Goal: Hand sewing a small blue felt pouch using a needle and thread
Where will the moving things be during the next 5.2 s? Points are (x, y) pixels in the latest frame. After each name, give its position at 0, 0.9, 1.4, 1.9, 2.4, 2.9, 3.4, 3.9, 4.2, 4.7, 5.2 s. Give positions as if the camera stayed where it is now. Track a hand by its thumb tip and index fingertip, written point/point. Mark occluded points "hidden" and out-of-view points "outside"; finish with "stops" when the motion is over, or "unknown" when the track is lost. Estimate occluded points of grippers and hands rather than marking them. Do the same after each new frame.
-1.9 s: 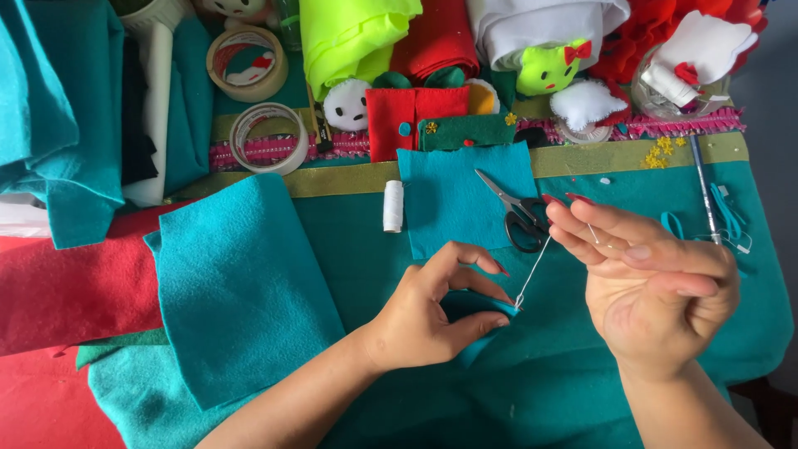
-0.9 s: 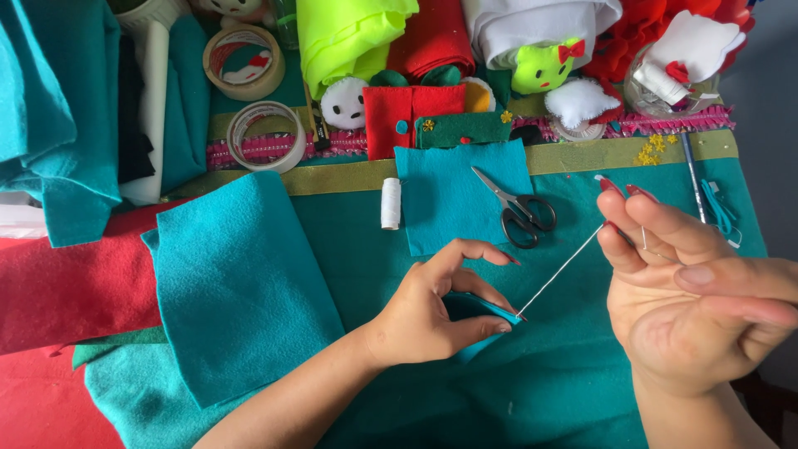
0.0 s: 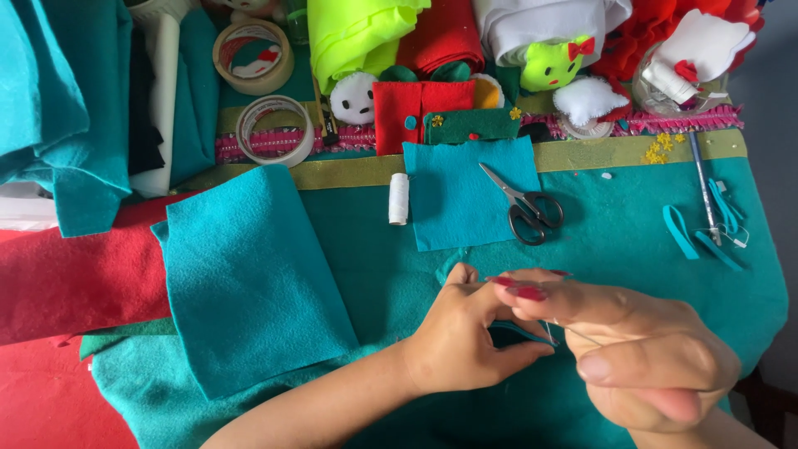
small blue felt pouch: (516, 332) (441, 378) (421, 378) (448, 305) (464, 265) (458, 287) (474, 325) (476, 351) (478, 351) (479, 356) (472, 358)
sewing needle with white thread: (576, 334) (556, 225) (478, 283) (513, 235) (538, 202) (523, 233) (501, 279) (496, 294) stops
left hand: (548, 352)/(541, 311) (466, 351)/(541, 240) (439, 321)/(525, 235) (436, 306)/(465, 253) (453, 227)/(458, 223) (443, 235)/(465, 242) (465, 275)/(491, 280) (477, 305)/(499, 311) (481, 309)/(504, 315) (483, 314)/(506, 316) (480, 307)/(506, 318)
right hand: (683, 411)/(585, 384) (632, 199)/(612, 184) (494, 329)/(472, 296) (497, 300)/(492, 284) (562, 204)/(543, 167) (597, 226)/(569, 203) (578, 299)/(569, 264) (528, 278)/(507, 279) (531, 269)/(506, 279) (529, 277)/(501, 285) (526, 266)/(500, 283)

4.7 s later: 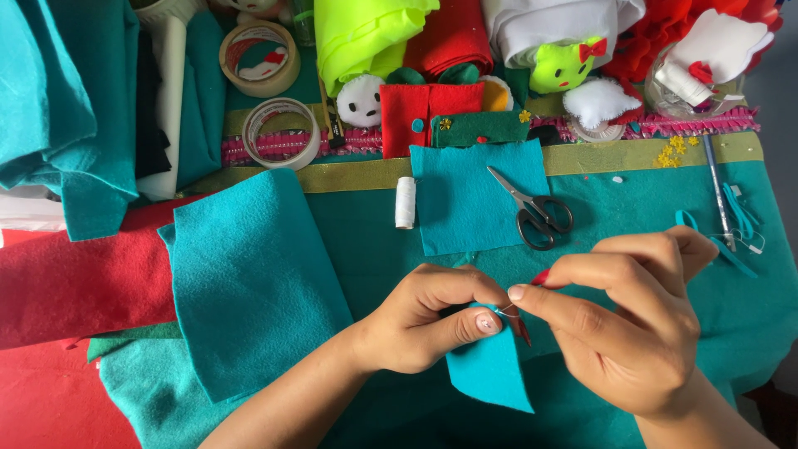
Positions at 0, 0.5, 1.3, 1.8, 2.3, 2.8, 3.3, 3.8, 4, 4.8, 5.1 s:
small blue felt pouch: (490, 364) (483, 366) (489, 364) (490, 363) (500, 318) (510, 305) (499, 293) (496, 290) (496, 286) (468, 263) (470, 264)
sewing needle with white thread: (506, 307) (508, 305) (507, 302) (507, 299) (511, 276) (482, 343) (466, 361) (461, 367) (473, 361) (502, 300) (504, 297)
left hand: (494, 322)/(518, 324) (492, 315)/(518, 325) (495, 314)/(513, 319) (495, 313)/(511, 323) (504, 298)/(513, 292) (488, 291)/(502, 274) (475, 283)/(482, 262) (471, 280)/(481, 258) (471, 282)/(484, 269) (479, 282)/(493, 276) (475, 275)/(492, 275)
right hand: (542, 285)/(513, 292) (539, 274)/(512, 291) (530, 288)/(513, 285) (524, 289)/(509, 282) (508, 300)/(512, 285) (470, 393)/(472, 399) outside outside (509, 405)/(495, 400) (520, 302)/(512, 303) (517, 308)/(513, 299)

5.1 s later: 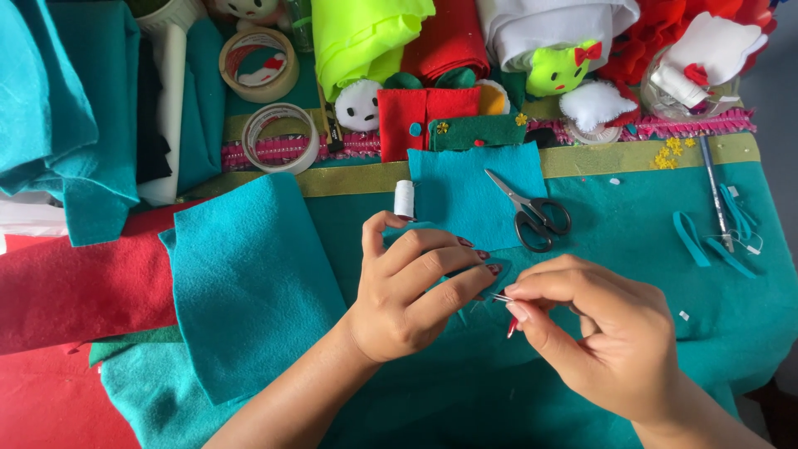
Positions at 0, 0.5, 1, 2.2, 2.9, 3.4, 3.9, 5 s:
small blue felt pouch: (468, 264) (477, 282) (476, 276) (492, 281) (492, 290) (495, 288) (496, 289) (487, 290)
sewing needle with white thread: (503, 297) (545, 290) (698, 351) (769, 391) (779, 389) (784, 390) (782, 392) (660, 335)
left hand: (473, 276)/(490, 275) (485, 276)/(496, 271) (479, 266)/(494, 261) (482, 266)/(495, 263) (476, 269)/(493, 266) (480, 273)/(494, 270) (481, 275)/(495, 272) (455, 253)/(481, 253)
right hand: (515, 308)/(511, 299) (580, 306)/(572, 296) (748, 386)/(612, 324) (788, 418)/(650, 328) (674, 312)/(642, 314) (672, 354)/(629, 342) (672, 356)/(630, 345) (650, 388)/(625, 366)

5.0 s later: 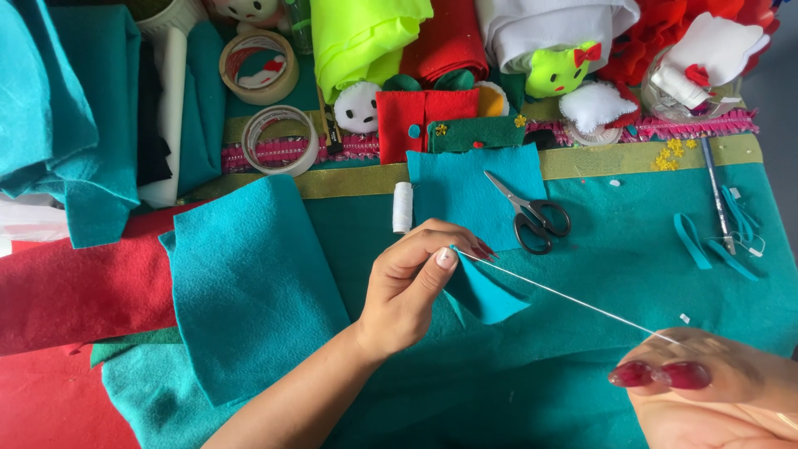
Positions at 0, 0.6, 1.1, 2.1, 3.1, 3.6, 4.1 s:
small blue felt pouch: (484, 292) (485, 256) (492, 307) (506, 325) (509, 334) (509, 339) (508, 327)
sewing needle with white thread: (661, 337) (617, 324) (545, 303) (508, 287) (508, 298) (510, 294) (508, 287)
left hand: (451, 254)/(478, 255) (468, 265)/(473, 256) (488, 292)/(497, 270) (491, 309)/(496, 292) (497, 304)/(504, 291) (496, 307)/(501, 293) (494, 301)/(494, 289)
right hand: (651, 389)/(625, 368) (513, 324)/(492, 319) (580, 307)/(573, 290) (537, 272)/(516, 273) (524, 286)/(510, 282) (518, 304)/(516, 296) (567, 296)/(562, 296)

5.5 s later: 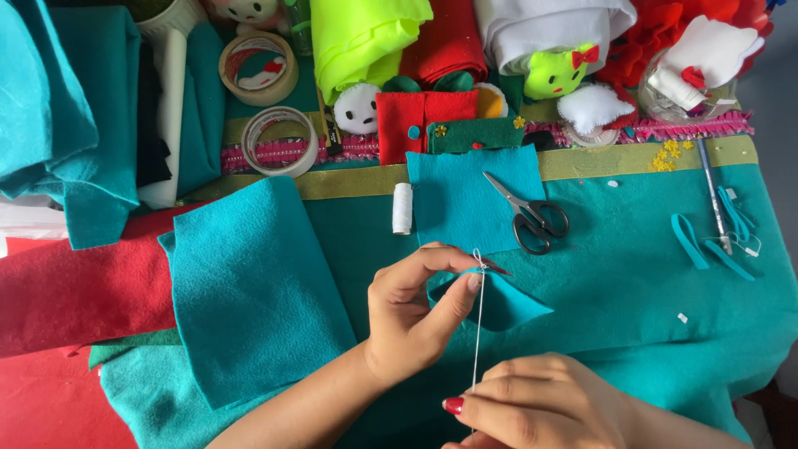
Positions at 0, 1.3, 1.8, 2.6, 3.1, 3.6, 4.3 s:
small blue felt pouch: (496, 302) (492, 287) (482, 284) (469, 284) (471, 281) (470, 288) (475, 290)
sewing needle with white thread: (475, 374) (458, 379) (499, 297) (493, 305) (502, 295) (489, 339) (492, 317)
left hand: (479, 280)/(480, 266) (468, 281)/(464, 259) (464, 274)/(478, 281) (460, 287)/(483, 291) (468, 285)/(482, 282) (472, 284)/(483, 276) (469, 275)/(476, 265)
right hand: outside/(460, 409) outside/(458, 440) (521, 311)/(511, 308) (513, 317)/(504, 317) (521, 304)/(513, 301) (507, 334)/(514, 281) (482, 356)/(493, 298)

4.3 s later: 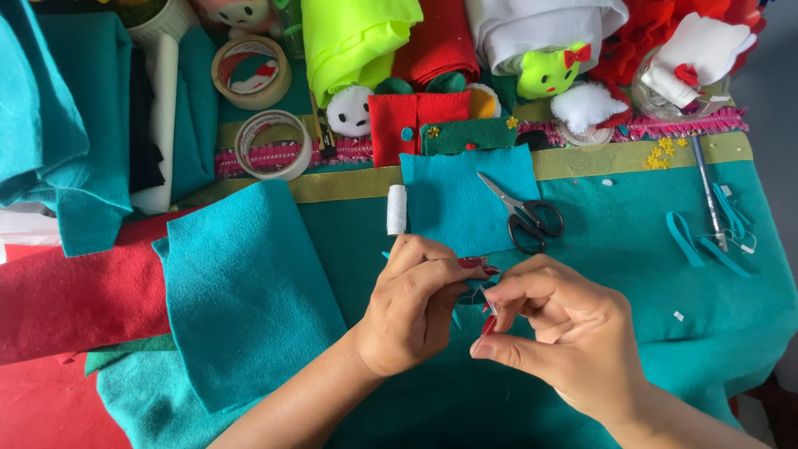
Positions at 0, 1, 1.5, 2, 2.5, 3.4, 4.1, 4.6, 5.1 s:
small blue felt pouch: (469, 292) (481, 292) (482, 300) (474, 301) (464, 305) (461, 293) (466, 290) (481, 259) (495, 270)
sewing needle with white thread: (486, 318) (652, 316) (676, 317) (721, 325) (731, 350) (711, 366) (692, 342) (485, 378) (483, 292)
left hand: (463, 277)/(469, 267) (473, 273)/(484, 268) (471, 274)/(477, 254) (462, 271)/(463, 244) (456, 261)/(441, 215) (431, 248)/(410, 233) (430, 258)/(458, 270) (469, 271)/(462, 254) (478, 288)/(464, 280)
right hand: (477, 357)/(488, 299) (640, 317)/(612, 305) (782, 357)/(715, 327) outside/(736, 313) outside/(687, 348) (771, 335)/(728, 363) (713, 343)/(705, 339) (509, 445)/(487, 434) (499, 305)/(498, 294)

